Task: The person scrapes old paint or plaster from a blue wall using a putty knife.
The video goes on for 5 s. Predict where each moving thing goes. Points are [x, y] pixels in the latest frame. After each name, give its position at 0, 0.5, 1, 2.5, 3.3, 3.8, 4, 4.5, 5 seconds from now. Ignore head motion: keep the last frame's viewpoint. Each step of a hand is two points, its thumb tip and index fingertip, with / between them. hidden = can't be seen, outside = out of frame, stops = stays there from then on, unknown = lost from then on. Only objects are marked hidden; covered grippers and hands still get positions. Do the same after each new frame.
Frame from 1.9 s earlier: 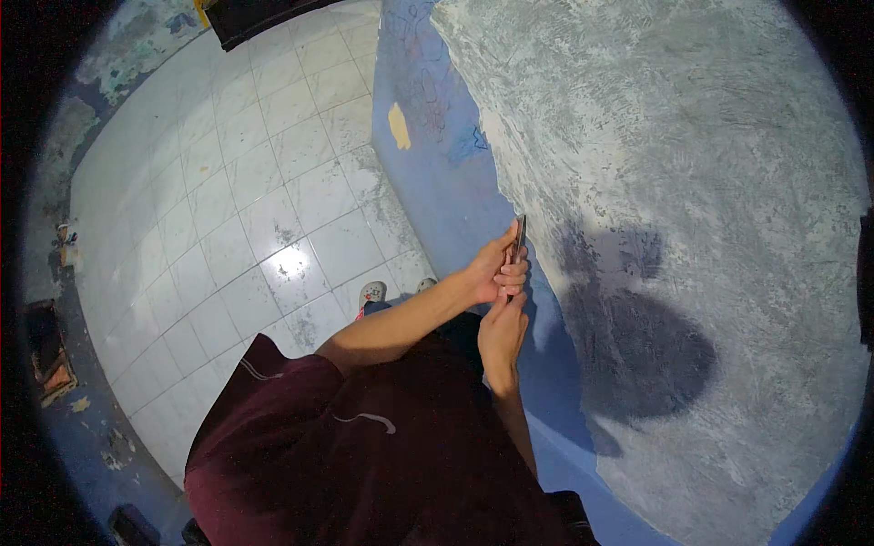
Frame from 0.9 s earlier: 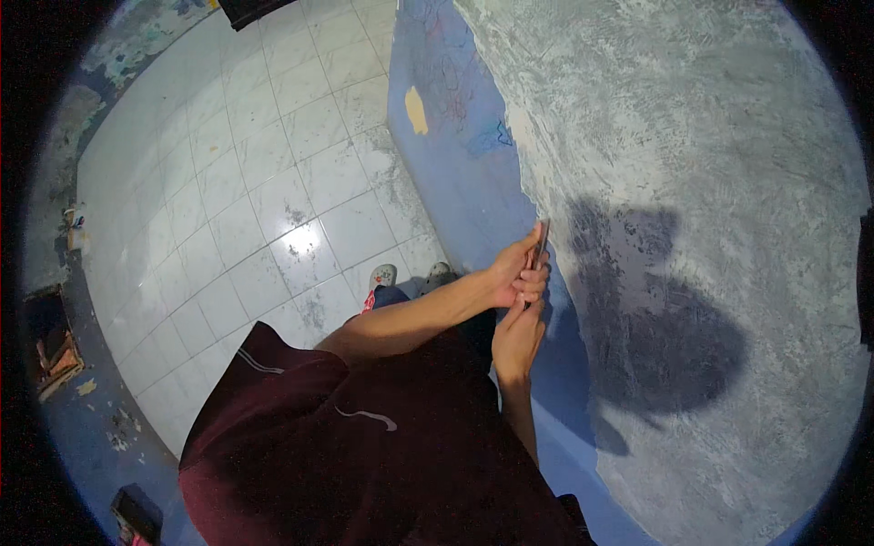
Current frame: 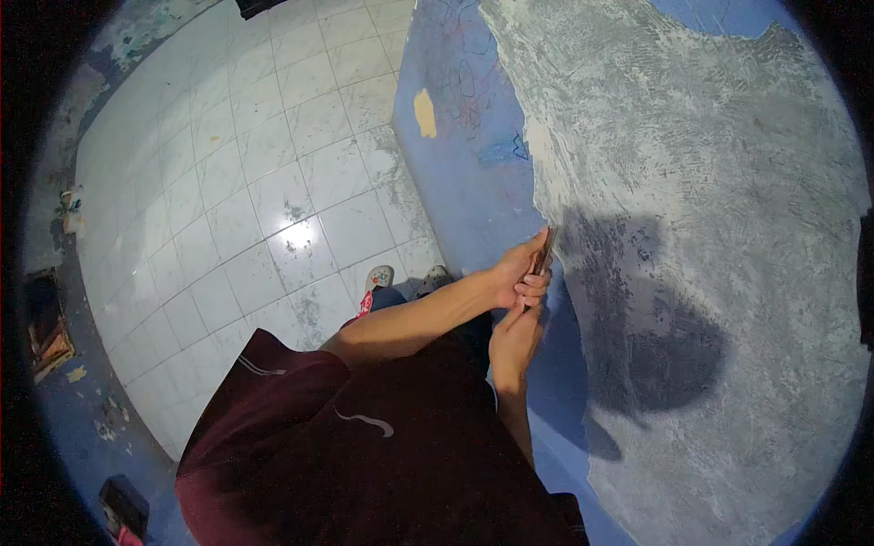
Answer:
metal putty knife with dark handle: [541, 261] [541, 261] [542, 267] [540, 241] [528, 260] [536, 268] [544, 290] [554, 469] [456, 475]
left hand: [545, 230]/[537, 273] [546, 227]/[541, 269] [543, 226]/[536, 268] [546, 217]/[543, 259] [528, 228]/[532, 262] [360, 277]/[361, 287] [311, 277]/[311, 285] [278, 307]/[277, 311] [261, 297]/[263, 304]
right hand: [522, 299]/[522, 297] [526, 294]/[524, 285] [522, 294]/[522, 280] [527, 286]/[528, 277] [521, 288]/[521, 293] [527, 298]/[529, 306] [535, 320]/[534, 327] [538, 474]/[531, 478] [445, 486]/[442, 488]

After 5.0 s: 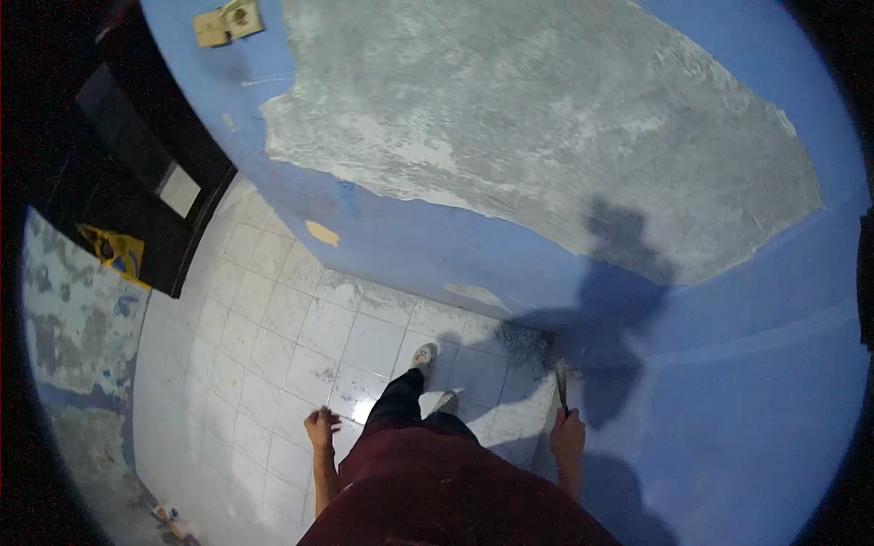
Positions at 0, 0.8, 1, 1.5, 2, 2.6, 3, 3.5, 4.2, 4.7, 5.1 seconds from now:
metal putty knife with dark handle: [563, 392] [394, 237] [390, 224] [362, 195] [361, 195] [352, 191] stops
left hand: [325, 403]/[332, 409] [390, 233]/[403, 238] [387, 220]/[395, 230] [353, 192]/[364, 203] [351, 188]/[363, 204] [344, 186]/[357, 198] stops
right hand: [562, 407]/[568, 414] [394, 255]/[403, 254] [388, 245]/[400, 245] [374, 219]/[381, 215] [367, 219]/[376, 216] [359, 212]/[362, 210] [361, 218]/[365, 210] [366, 218]/[372, 215] [359, 212]/[363, 209] stops

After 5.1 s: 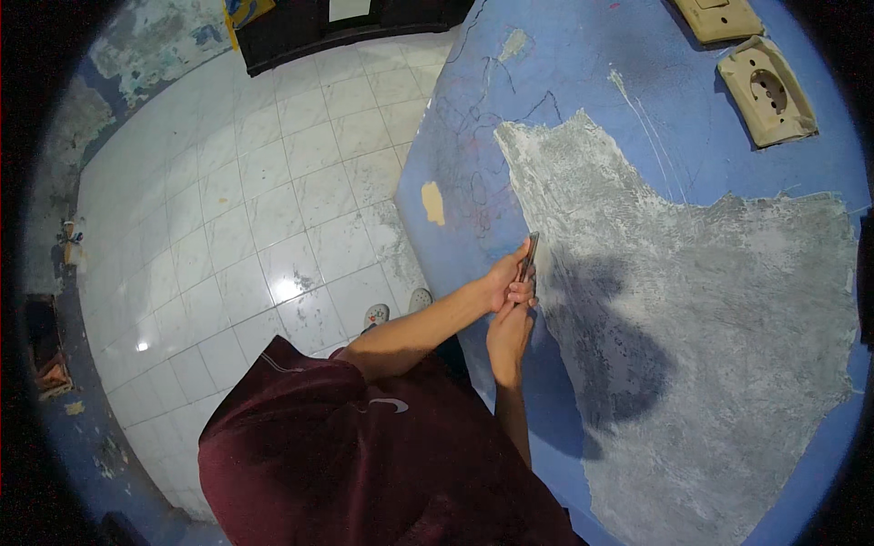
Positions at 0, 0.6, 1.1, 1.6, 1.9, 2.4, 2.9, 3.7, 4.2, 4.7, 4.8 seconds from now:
metal putty knife with dark handle: [527, 265] [523, 251] [526, 260] [530, 270] [527, 269] [528, 269] [523, 259] [526, 247] [528, 270] [530, 263] [527, 261]
right hand: [512, 299]/[514, 294] [511, 289]/[514, 279] [510, 297]/[515, 286] [509, 296]/[514, 288] [513, 296]/[515, 287] [508, 302]/[510, 295] [510, 297]/[512, 289] [512, 286]/[516, 276] stops

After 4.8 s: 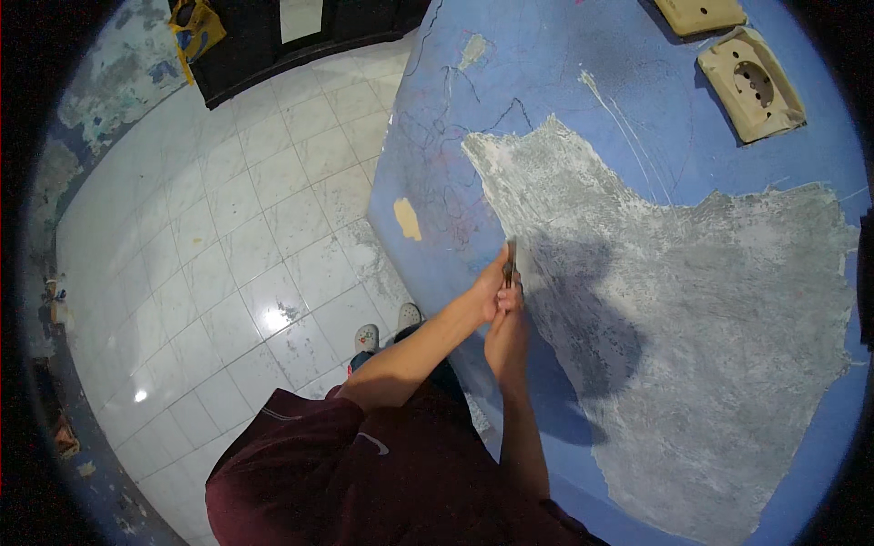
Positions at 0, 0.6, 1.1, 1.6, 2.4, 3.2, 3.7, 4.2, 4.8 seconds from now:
metal putty knife with dark handle: [509, 272] [516, 278] [503, 256] [505, 267] [508, 267] [507, 272] [505, 267] [498, 254] [501, 260]
right hand: [504, 306]/[502, 295] [506, 308]/[505, 296] [497, 299]/[498, 288] [495, 304]/[496, 297] [496, 305]/[498, 290] [493, 300]/[494, 287] [496, 300]/[496, 289] [493, 291]/[494, 278] [490, 296]/[492, 287]

